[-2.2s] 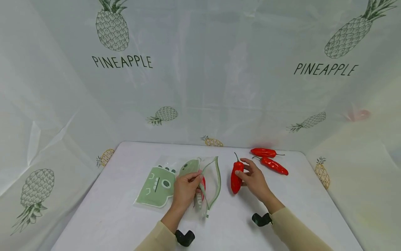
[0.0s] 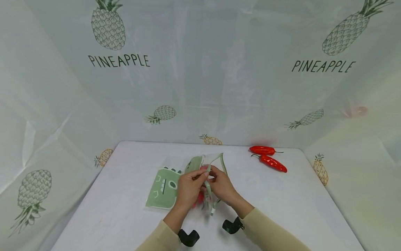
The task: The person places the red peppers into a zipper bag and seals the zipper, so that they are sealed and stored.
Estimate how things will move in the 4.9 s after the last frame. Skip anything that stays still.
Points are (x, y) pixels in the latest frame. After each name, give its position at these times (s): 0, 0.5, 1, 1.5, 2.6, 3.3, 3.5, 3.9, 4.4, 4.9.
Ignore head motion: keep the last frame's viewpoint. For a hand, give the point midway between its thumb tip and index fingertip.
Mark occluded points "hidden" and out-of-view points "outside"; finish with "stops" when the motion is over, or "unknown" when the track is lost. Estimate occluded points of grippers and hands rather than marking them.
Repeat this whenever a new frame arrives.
red pepper: (273, 163) (273, 163) (273, 163) (273, 163) (273, 163) (268, 164) (265, 170) (262, 172) (255, 172) (253, 171)
right hand: (202, 175) (203, 177) (217, 171) (241, 162) (275, 152) (274, 163) (272, 164) (266, 164) (257, 164) (255, 164)

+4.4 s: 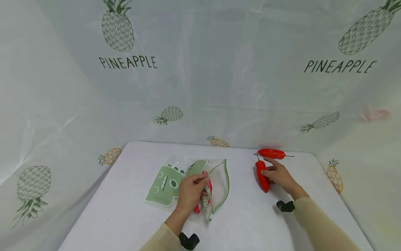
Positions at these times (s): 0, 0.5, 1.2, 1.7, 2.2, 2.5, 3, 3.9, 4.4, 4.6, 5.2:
red pepper: (262, 176) (259, 175) (258, 177) (256, 178) (250, 181) (249, 182) (243, 185) (231, 196) (225, 193) (222, 189) (219, 184)
right hand: (265, 167) (264, 167) (262, 168) (260, 170) (254, 172) (252, 173) (245, 176) (231, 186) (225, 183) (223, 179) (221, 175)

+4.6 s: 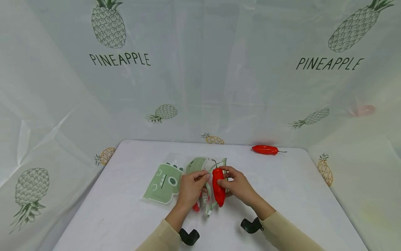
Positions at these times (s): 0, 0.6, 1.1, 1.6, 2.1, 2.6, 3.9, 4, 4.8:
red pepper: (219, 187) (216, 182) (213, 184) (209, 184) stops
right hand: (219, 177) (217, 173) (213, 177) (210, 181) (215, 177) (230, 168) (272, 149) stops

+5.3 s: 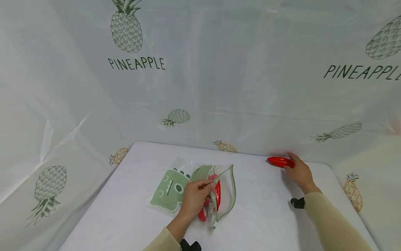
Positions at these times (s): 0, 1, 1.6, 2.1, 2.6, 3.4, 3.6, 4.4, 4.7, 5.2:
red pepper: (281, 162) (276, 175) (275, 182) (273, 183) (267, 182) (253, 187) (248, 190) (228, 195) (225, 194) hidden
left hand: (216, 185) (217, 188) (217, 189) (217, 188) (217, 188) (218, 184) (218, 183) (224, 188) stops
right hand: (292, 161) (284, 177) (283, 185) (279, 185) (271, 181) (257, 186) (251, 189) (226, 188) (224, 184) (220, 187)

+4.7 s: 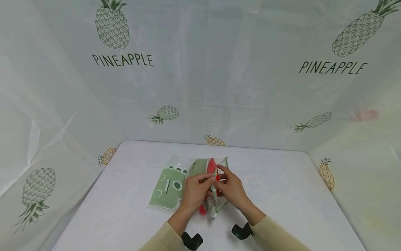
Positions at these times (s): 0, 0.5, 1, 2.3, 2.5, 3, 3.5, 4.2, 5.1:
clear zipper bag with green dinosaur print: (189, 186) (188, 186) (188, 185) (186, 186) (187, 187) (187, 188) (187, 189) (189, 190) (199, 172)
left hand: (216, 179) (217, 176) (216, 174) (209, 178) (210, 180) (212, 185) (213, 188) (217, 193) (214, 195)
right hand: (215, 175) (211, 177) (208, 185) (231, 160) (227, 161) (224, 163) (222, 166) (224, 166) (238, 165)

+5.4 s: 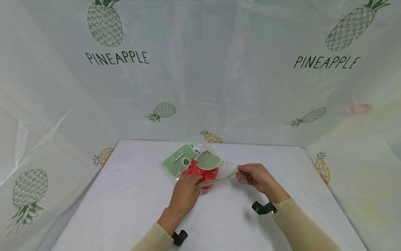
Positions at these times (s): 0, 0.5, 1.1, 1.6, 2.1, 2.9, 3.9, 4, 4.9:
clear zipper bag with green dinosaur print: (199, 168) (199, 172) (198, 173) (210, 177) stops
left hand: (201, 186) (181, 196) (180, 208) (187, 207) (184, 202) (187, 207) (191, 210) stops
right hand: (239, 171) (239, 176) (240, 180) (254, 193) (255, 207) (253, 204) (201, 214) (197, 212) (190, 209)

